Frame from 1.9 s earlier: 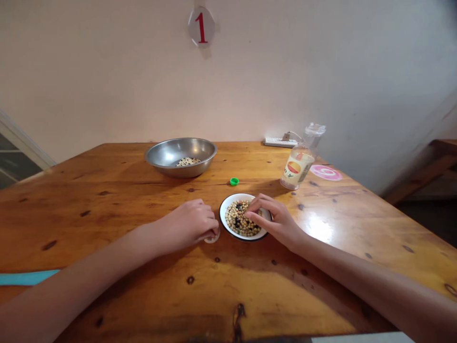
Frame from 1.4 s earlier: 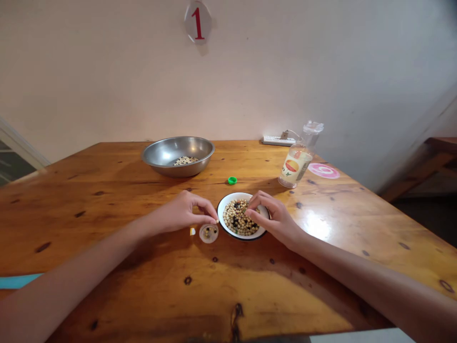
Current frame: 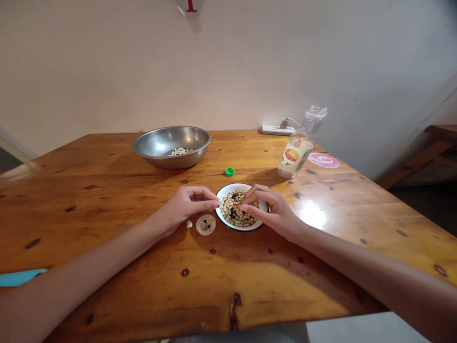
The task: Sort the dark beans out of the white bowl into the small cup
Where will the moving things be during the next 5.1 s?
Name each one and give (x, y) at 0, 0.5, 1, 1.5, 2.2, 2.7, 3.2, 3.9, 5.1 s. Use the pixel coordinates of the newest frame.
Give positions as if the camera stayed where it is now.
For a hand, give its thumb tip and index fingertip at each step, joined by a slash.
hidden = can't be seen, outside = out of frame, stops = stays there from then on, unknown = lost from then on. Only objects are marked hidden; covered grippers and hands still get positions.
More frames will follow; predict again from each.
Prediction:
left hand: (221, 205)/(218, 205) (222, 205)/(218, 204) (224, 208)/(218, 206) (224, 206)/(220, 201) (221, 201)/(218, 201) (224, 204)/(221, 205) (227, 205)/(222, 205) (226, 205)/(215, 199) (226, 209)/(221, 195)
right hand: (241, 207)/(244, 212) (242, 207)/(245, 213) (240, 208)/(244, 213) (240, 204)/(243, 210) (239, 208)/(240, 210) (239, 210)/(236, 211) (238, 217)/(240, 219) (243, 209)/(247, 216) (239, 215)/(241, 218)

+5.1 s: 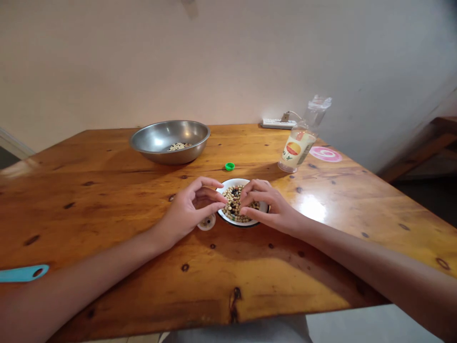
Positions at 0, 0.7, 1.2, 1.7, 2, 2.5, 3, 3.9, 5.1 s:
small dark bean: hidden hidden (224, 201) (214, 190) (211, 205) hidden hidden hidden hidden
left hand: (226, 204)/(220, 190) (225, 205)/(224, 194) (224, 205)/(224, 195) (212, 193)/(212, 191) (205, 205)/(210, 207) (208, 213)/(210, 219) (209, 208)/(211, 212) (220, 194)/(215, 195) (223, 199)/(221, 195)

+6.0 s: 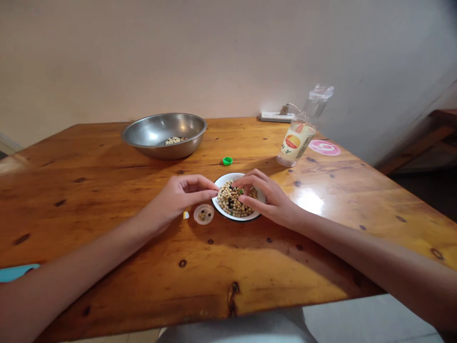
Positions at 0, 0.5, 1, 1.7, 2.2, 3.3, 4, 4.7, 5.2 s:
small dark bean: hidden hidden hidden hidden hidden hidden (223, 195) (209, 206) hidden
left hand: (221, 194)/(218, 193) (221, 195)/(217, 190) (221, 195)/(214, 186) (221, 196)/(215, 189) (222, 196)/(216, 190) (225, 202)/(221, 196) (223, 199)/(222, 193) (208, 203)/(207, 205) (205, 212)/(206, 220)
right hand: (239, 197)/(234, 191) (241, 197)/(246, 203) (243, 199)/(249, 205) (242, 199)/(248, 205) (242, 198)/(248, 205) (238, 202)/(228, 201) (236, 205)/(231, 203) (237, 201)/(240, 205) (237, 202)/(239, 205)

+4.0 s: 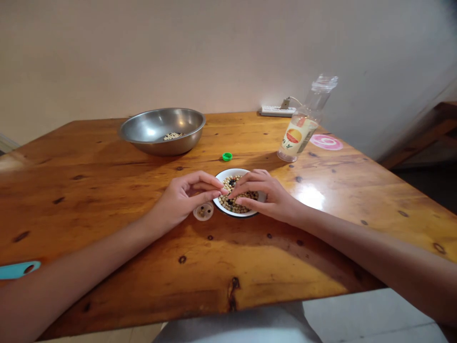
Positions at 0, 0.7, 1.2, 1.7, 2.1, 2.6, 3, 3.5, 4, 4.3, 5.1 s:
small dark bean: (222, 191) (208, 202) hidden hidden hidden hidden hidden hidden hidden hidden hidden
pale yellow bean: hidden hidden hidden hidden hidden hidden (207, 195) (214, 187) hidden hidden hidden
left hand: (222, 195)/(221, 189) (207, 200)/(207, 201) (204, 209)/(205, 217) (202, 211)/(202, 216) (207, 208)/(204, 215) (206, 208)/(207, 210) (209, 195)/(207, 198) (217, 186)/(215, 189) (221, 187)/(215, 190) (219, 187)/(216, 191) (218, 196)/(218, 196)
right hand: (236, 201)/(230, 199) (237, 197)/(239, 201) (237, 198)/(239, 201) unknown

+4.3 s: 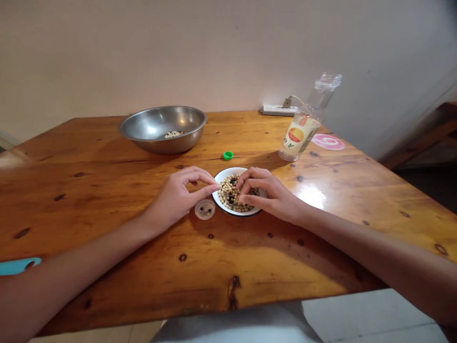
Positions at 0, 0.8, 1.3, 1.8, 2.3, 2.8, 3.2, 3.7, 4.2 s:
left hand: (221, 186)/(218, 189) (219, 194)/(219, 194) (223, 192)/(219, 193) (226, 196)/(225, 193) (223, 193)/(223, 192) (219, 186)/(219, 185) (219, 185)/(218, 184) (217, 182)/(215, 181) (226, 192)/(225, 191)
right hand: (239, 197)/(243, 203) (239, 197)/(244, 205) (237, 200)/(239, 204) (236, 197)/(238, 202) (237, 196)/(238, 198) (240, 193)/(239, 198) (244, 192)/(233, 196) (243, 192)/(236, 196) (235, 197)/(237, 202)

